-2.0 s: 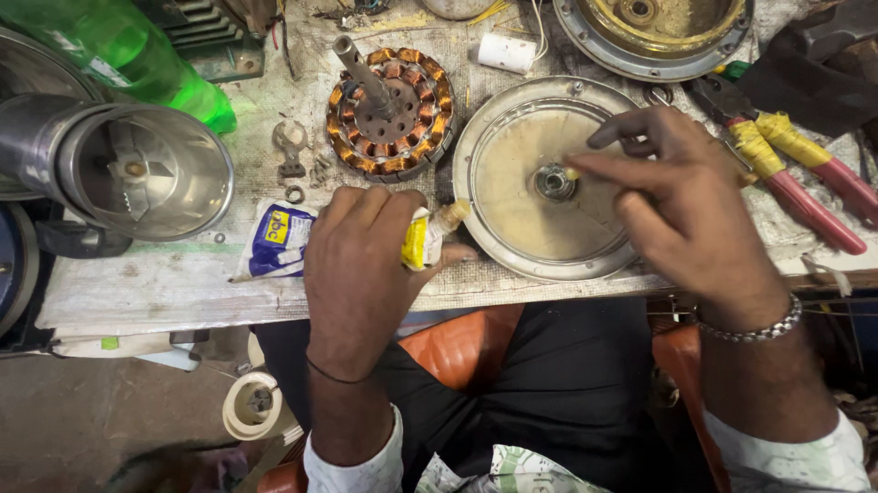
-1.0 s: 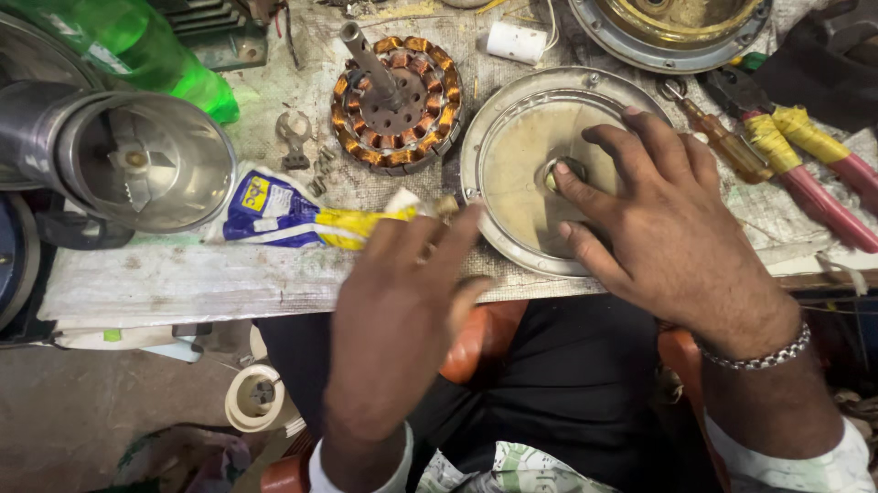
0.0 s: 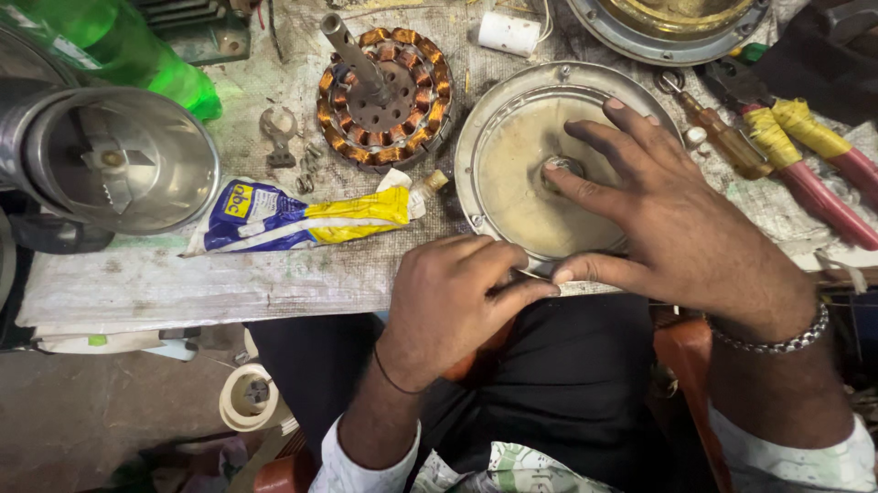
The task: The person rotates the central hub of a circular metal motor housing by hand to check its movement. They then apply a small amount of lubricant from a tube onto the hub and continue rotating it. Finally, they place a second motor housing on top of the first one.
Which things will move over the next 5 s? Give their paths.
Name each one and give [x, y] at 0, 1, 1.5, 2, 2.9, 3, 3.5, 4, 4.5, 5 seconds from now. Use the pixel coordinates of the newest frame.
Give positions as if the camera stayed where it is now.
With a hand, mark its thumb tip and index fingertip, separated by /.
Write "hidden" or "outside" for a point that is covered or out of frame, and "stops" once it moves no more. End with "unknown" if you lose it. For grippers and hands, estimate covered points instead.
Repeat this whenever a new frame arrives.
left hand: [553, 297]/[520, 268] [546, 300]/[521, 272] [510, 240]/[473, 212] [528, 263]/[489, 226] [536, 291]/[498, 256] stops
right hand: [564, 291]/[556, 181] [583, 315]/[575, 165] [592, 320]/[565, 186] [620, 303]/[596, 186] [577, 330]/[572, 176] [582, 338]/[572, 181] [607, 311]/[580, 169] [587, 320]/[563, 177] [648, 301]/[579, 181] [599, 336]/[576, 189]

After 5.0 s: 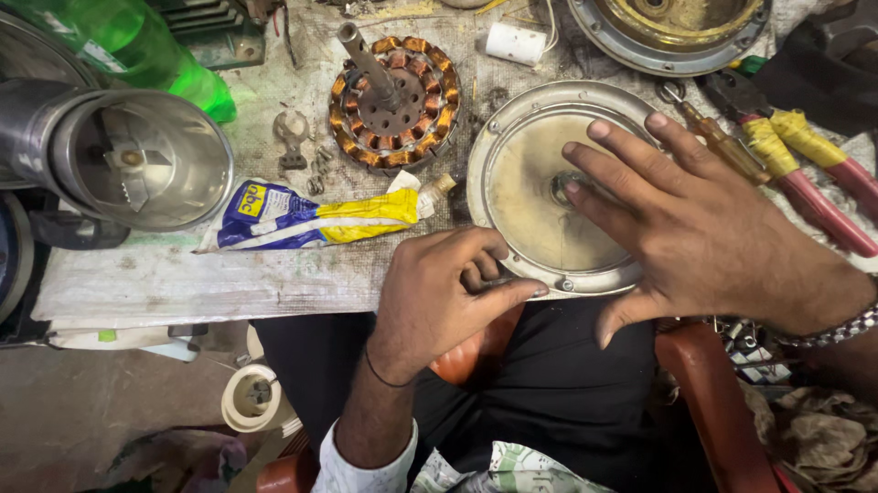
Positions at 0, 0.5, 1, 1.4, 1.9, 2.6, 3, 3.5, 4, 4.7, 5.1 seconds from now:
left hand: [540, 295]/[500, 263] [539, 292]/[500, 262] [539, 293]/[502, 262] [540, 295]/[503, 262] [539, 293]/[502, 263] [538, 308]/[513, 245] [554, 314]/[518, 258] [548, 304]/[517, 271] stops
right hand: [601, 340]/[579, 195] [614, 319]/[572, 187] [624, 333]/[570, 210] [597, 317]/[577, 173] [640, 296]/[593, 174] [681, 320]/[609, 181] [631, 331]/[587, 186] [609, 343]/[575, 189] [613, 337]/[579, 193] [590, 343]/[566, 193] [617, 325]/[586, 185]

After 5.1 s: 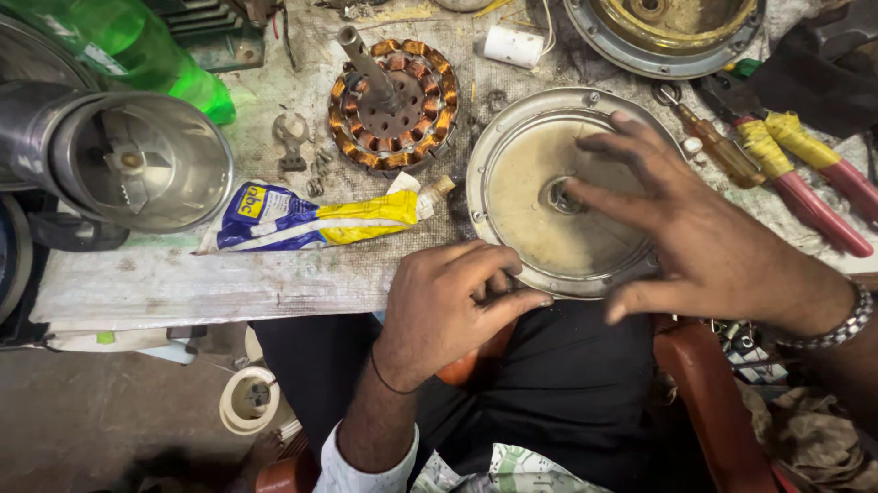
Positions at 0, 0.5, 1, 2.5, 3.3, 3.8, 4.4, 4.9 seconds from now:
left hand: [542, 307]/[512, 276] [542, 304]/[514, 268] [543, 304]/[515, 269] [524, 292]/[477, 237] [524, 300]/[485, 242] [528, 301]/[490, 251] [527, 299]/[496, 252] [533, 301]/[497, 255]
right hand: [615, 325]/[584, 186] [636, 311]/[584, 210] [621, 327]/[593, 195] [590, 319]/[566, 179] [611, 317]/[577, 181] [605, 319]/[571, 193] [601, 307]/[569, 192] [598, 305]/[566, 192]

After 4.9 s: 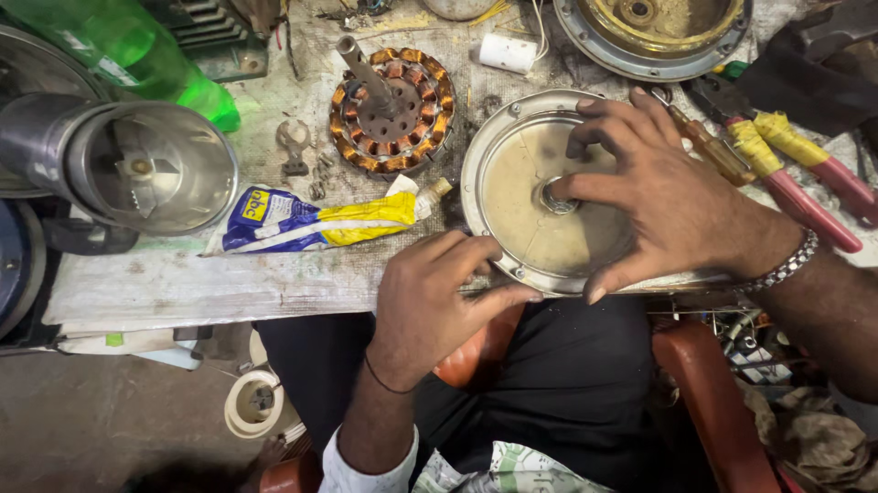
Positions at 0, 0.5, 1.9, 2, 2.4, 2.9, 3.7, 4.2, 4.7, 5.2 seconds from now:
left hand: [532, 301]/[495, 256] [539, 317]/[507, 280] [540, 320]/[511, 279] [541, 323]/[514, 281] [541, 323]/[511, 279] [539, 316]/[511, 278] [553, 282]/[547, 270] [558, 285]/[551, 271] [556, 280]/[549, 267] [575, 276]/[573, 259]
right hand: [597, 305]/[563, 195] [611, 333]/[584, 200] [609, 329]/[569, 192] [597, 334]/[567, 194] [590, 352]/[579, 199] [632, 236]/[592, 190] [577, 353]/[642, 234] [574, 341]/[661, 222] [612, 358]/[673, 260] [622, 354]/[664, 268]

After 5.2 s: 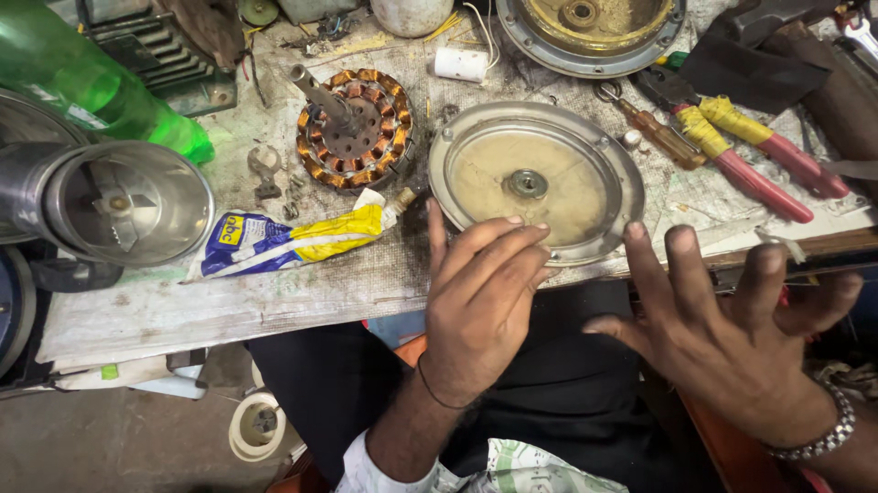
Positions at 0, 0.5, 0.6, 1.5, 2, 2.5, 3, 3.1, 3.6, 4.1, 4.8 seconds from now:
left hand: [550, 270]/[545, 254] [526, 267]/[518, 254] [525, 271]/[517, 259] [523, 284]/[512, 275] [517, 294]/[516, 289] [513, 284]/[511, 284] [514, 284]/[512, 286] [515, 283]/[512, 286] [543, 313]/[501, 290] [522, 278]/[484, 280] [526, 277]/[488, 283]
right hand: [613, 344]/[643, 255] [648, 387]/[661, 251] [657, 384]/[619, 234] [644, 382]/[650, 280] [583, 324]/[607, 261] [581, 350]/[580, 279] [590, 357]/[613, 255] [582, 369]/[599, 267] [634, 358]/[613, 230] [564, 286]/[546, 181] [563, 297]/[539, 176]

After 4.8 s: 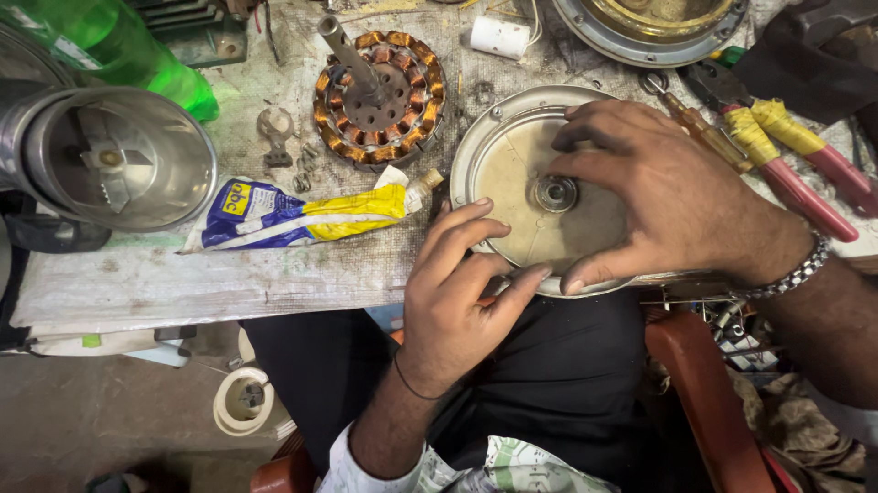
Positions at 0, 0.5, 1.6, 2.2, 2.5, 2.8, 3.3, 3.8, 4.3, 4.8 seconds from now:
left hand: [543, 273]/[503, 276] [543, 275]/[504, 277] [574, 312]/[524, 283] [563, 315]/[489, 221] [568, 324]/[478, 241] [563, 307]/[491, 226] [571, 306]/[502, 262] stops
right hand: [577, 296]/[561, 168] [574, 287]/[555, 165] [606, 195]/[641, 104] [627, 119]/[647, 61] [586, 226]/[579, 182] [611, 238]/[567, 178] [567, 270]/[559, 192] [583, 327]/[577, 195] [611, 333]/[580, 195] [596, 335]/[582, 193]

